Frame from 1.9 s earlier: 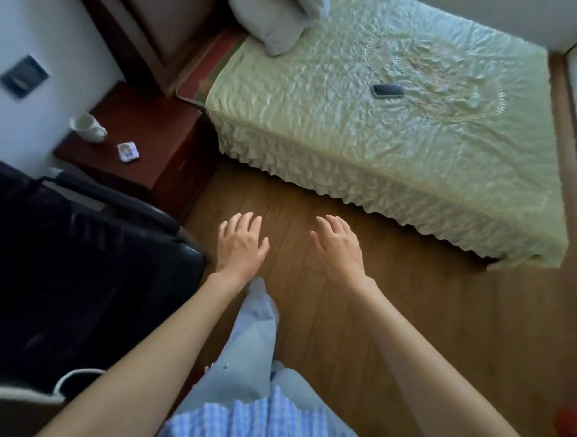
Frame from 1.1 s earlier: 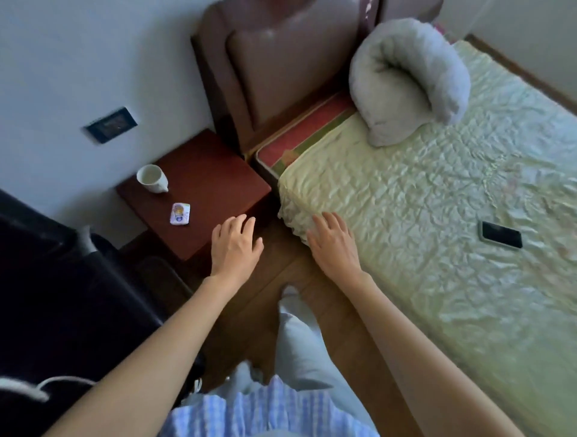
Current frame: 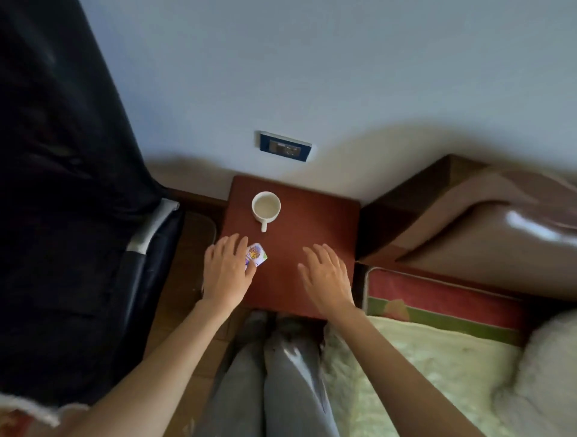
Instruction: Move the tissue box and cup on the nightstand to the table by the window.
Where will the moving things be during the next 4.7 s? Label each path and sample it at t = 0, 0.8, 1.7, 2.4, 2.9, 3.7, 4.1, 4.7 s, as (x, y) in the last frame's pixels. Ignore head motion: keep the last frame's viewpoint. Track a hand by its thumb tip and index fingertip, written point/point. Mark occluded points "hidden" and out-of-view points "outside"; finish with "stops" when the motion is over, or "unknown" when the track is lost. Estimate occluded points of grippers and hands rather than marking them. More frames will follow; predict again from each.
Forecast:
small purple tissue pack: (255, 255) (255, 255) (235, 263) (234, 261) (201, 284) outside hidden hidden
white ceramic mug: (266, 208) (266, 208) (266, 206) (269, 216) (262, 242) outside hidden hidden
left hand: (249, 267)/(241, 245) (256, 268)/(241, 249) (234, 267)/(231, 259) (234, 265)/(230, 257) (204, 292)/(191, 279) outside unknown
right hand: (302, 266)/(307, 250) (280, 249)/(282, 239) (261, 225)/(262, 227) (282, 227)/(282, 230) (285, 254)/(290, 261) outside unknown

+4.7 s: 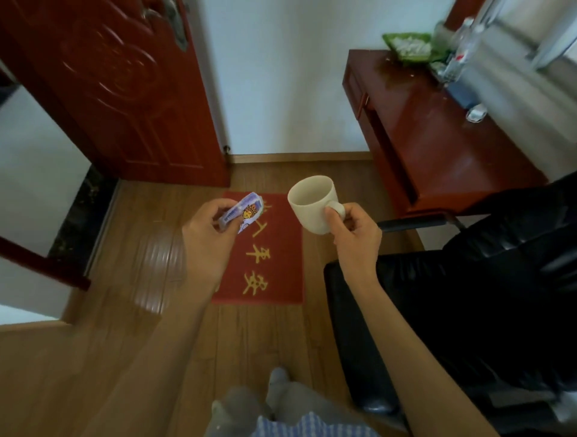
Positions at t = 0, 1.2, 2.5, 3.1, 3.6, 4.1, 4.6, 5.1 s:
small purple tissue pack: (242, 212) (322, 64) (416, 52) (422, 72) (420, 78) stops
white ceramic mug: (314, 204) (357, 78) (429, 57) (444, 68) (446, 71) (449, 75) (451, 75) (448, 81)
left hand: (238, 218)/(239, 206) (321, 64)/(321, 61) (414, 52)/(419, 48) (419, 72)/(423, 70) (415, 82)/(421, 75) (404, 88)/(409, 91) (396, 97)/(406, 94) (396, 97)/(406, 93)
right hand: (330, 209)/(331, 222) (363, 73)/(361, 81) (433, 56)/(426, 63) (448, 70)/(442, 74) (449, 73)/(442, 78) (450, 76)/(443, 81) (444, 77)/(439, 81) (440, 86)/(443, 87)

